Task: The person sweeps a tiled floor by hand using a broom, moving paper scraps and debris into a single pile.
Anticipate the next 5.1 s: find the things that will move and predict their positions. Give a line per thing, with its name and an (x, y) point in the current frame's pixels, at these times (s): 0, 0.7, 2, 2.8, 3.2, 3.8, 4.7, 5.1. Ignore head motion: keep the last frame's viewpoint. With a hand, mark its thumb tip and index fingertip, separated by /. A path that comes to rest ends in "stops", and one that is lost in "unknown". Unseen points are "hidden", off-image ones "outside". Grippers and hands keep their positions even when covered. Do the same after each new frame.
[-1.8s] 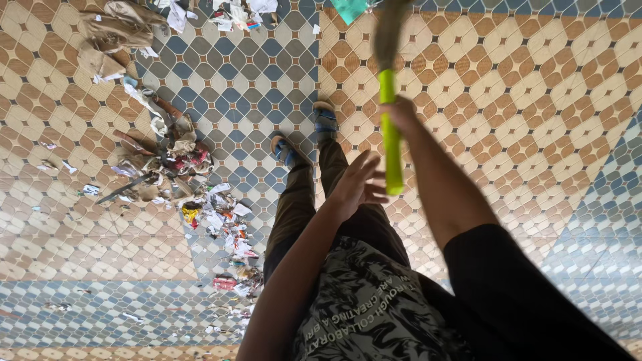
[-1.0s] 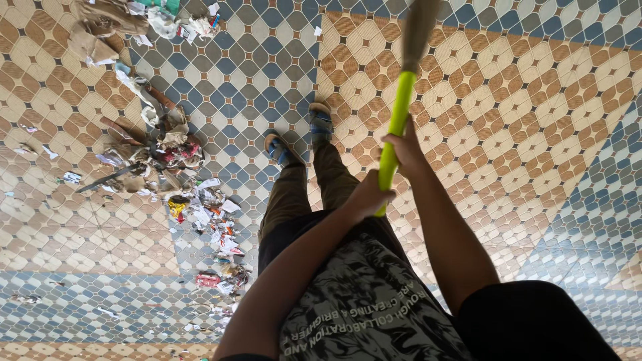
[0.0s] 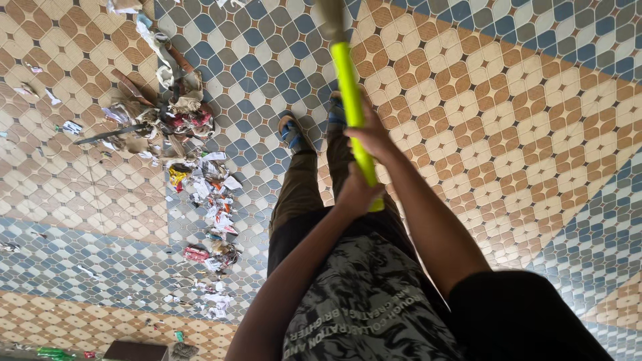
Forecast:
grass broom with neon green handle: (341, 55) (344, 88) (245, 134) (218, 149) (345, 206) (274, 223) (332, 256) (242, 186)
left hand: (382, 187)/(361, 171) (357, 168)/(353, 168) (173, 280)/(175, 271) (161, 256)/(165, 248) (151, 198)/(157, 189) (203, 247)/(208, 238) (168, 311)/(172, 300) (158, 304)/(163, 293)
right hand: (347, 131)/(356, 83) (341, 139)/(348, 118) (283, 197)/(274, 162) (264, 212)/(273, 201) (333, 264)/(346, 259) (267, 260)/(278, 247) (308, 273)/(315, 269) (235, 225)/(242, 216)

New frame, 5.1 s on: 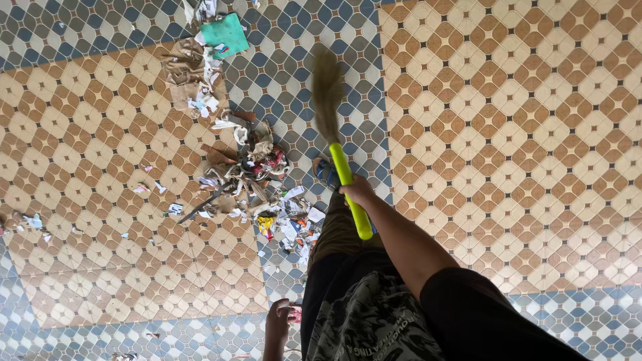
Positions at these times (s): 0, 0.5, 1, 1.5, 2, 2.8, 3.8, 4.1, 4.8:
grass broom with neon green handle: (336, 147) (362, 81) (438, 2) outside outside outside outside outside outside
left hand: (288, 304)/(288, 294) (256, 247)/(258, 239) (272, 225)/(272, 222) (286, 157)/(278, 156) (302, 158)/(297, 159) (277, 66)/(274, 64) (294, 107)/(289, 108) (292, 131)/(287, 131) (293, 130)/(284, 126)
right hand: (340, 191)/(344, 183) (381, 146)/(389, 116) (421, 32)/(426, 36) (318, 10)/(320, 10) (414, 8)/outside outside outside outside outside

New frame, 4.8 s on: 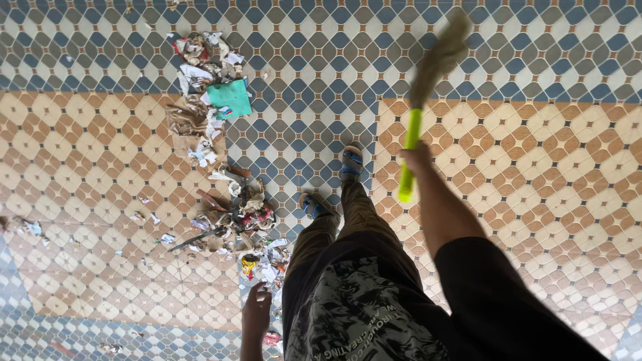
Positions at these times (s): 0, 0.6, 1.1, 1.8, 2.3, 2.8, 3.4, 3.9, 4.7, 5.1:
grass broom with neon green handle: (416, 112) (316, 129) (278, 175) (332, 147) (471, 107) (344, 63) outside outside outside outside
left hand: (268, 295)/(263, 284) (264, 321)/(262, 311) (256, 340)/(254, 328) (242, 310)/(243, 300) (264, 282)/(263, 271) (296, 270)/(292, 260) (267, 176)/(266, 167) (253, 182)/(252, 173) (254, 174)/(255, 167) (244, 158)/(244, 151)
right hand: (397, 152)/(409, 145) (340, 186)/(345, 155) (286, 209)/(291, 205) (351, 207)/(355, 203) (451, 128)/(454, 131) (352, 109)/(353, 103) (453, 64)/(465, 48) (365, 51)/(370, 38) outside outside

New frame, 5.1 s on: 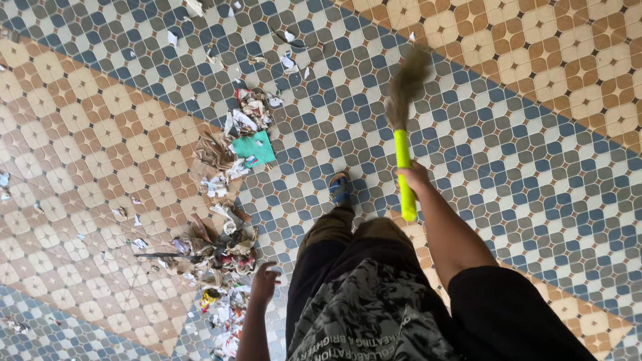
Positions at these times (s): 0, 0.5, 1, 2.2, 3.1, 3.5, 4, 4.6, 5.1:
grass broom with neon green handle: (400, 133) (473, 87) (476, 70) outside outside outside outside outside outside
left hand: (276, 270)/(276, 259) (309, 228)/(307, 219) (382, 201)/(374, 193) (437, 54)/(427, 55) outside outside outside outside outside
right hand: (395, 173)/(398, 166) (465, 155)/(479, 134) (475, 109)/(475, 103) outside outside outside outside outside outside

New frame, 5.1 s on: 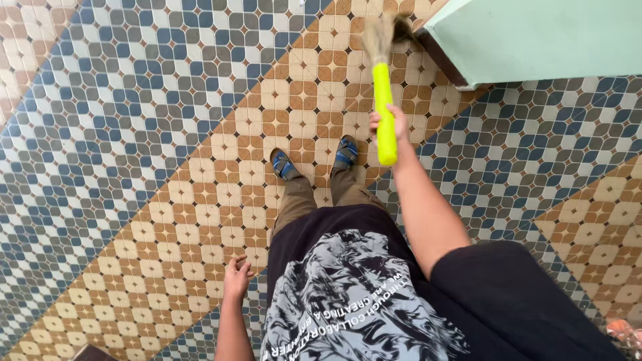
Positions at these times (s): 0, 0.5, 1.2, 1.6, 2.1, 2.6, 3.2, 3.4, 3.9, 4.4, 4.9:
grass broom with neon green handle: (380, 68) (401, 165) (385, 92) (342, 197) (353, 215) (433, 75) (377, 139) (373, 132) outside (336, 20) outside
left hand: (249, 261)/(246, 253) (259, 239)/(259, 229) (294, 269)/(291, 260) (315, 278)/(311, 269) (371, 328)/(366, 319) (402, 263)/(393, 253) (427, 267)/(418, 260) (412, 256)/(404, 248) (335, 206)/(328, 197) (341, 170)/(335, 165) (351, 150)/(344, 144)
right hand: (388, 104)/(376, 111) (410, 213)/(411, 200) (391, 155)/(400, 141) (407, 222)/(393, 199) (397, 223)/(391, 207) (477, 106)/(481, 106) (433, 146)/(432, 141) (420, 140)/(409, 129) (427, 32)/(425, 18) (395, 38)/(389, 21) outside

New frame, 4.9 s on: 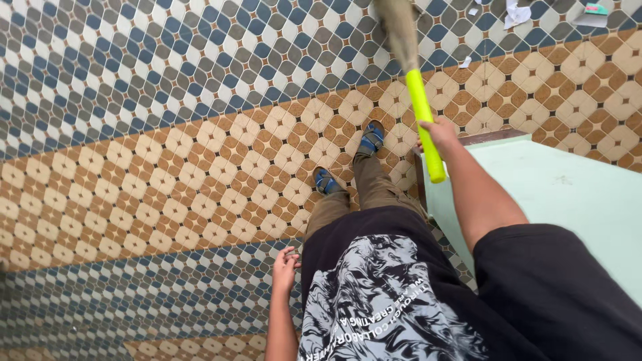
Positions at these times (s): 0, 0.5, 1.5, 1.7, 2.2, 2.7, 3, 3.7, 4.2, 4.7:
grass broom with neon green handle: (413, 74) (374, 115) (316, 140) (278, 171) (345, 131) (305, 167) (338, 154) (277, 170) (302, 124) (392, 85)
left hand: (295, 256)/(294, 245) (287, 244)/(285, 232) (261, 287)/(256, 273) (261, 289)/(255, 275) (263, 307)/(258, 295) (253, 272)/(249, 256) (255, 282)/(251, 268) (270, 287)/(265, 275) (255, 284)/(253, 273) (241, 244)/(239, 231)
right hand: (419, 124)/(420, 121) (397, 178)/(402, 159) (335, 198)/(337, 184) (299, 210)/(301, 200) (349, 173)/(352, 167) (332, 204)/(337, 187) (353, 193)/(361, 183) (310, 207)/(318, 190) (316, 160)/(321, 157) (385, 148)/(397, 139)

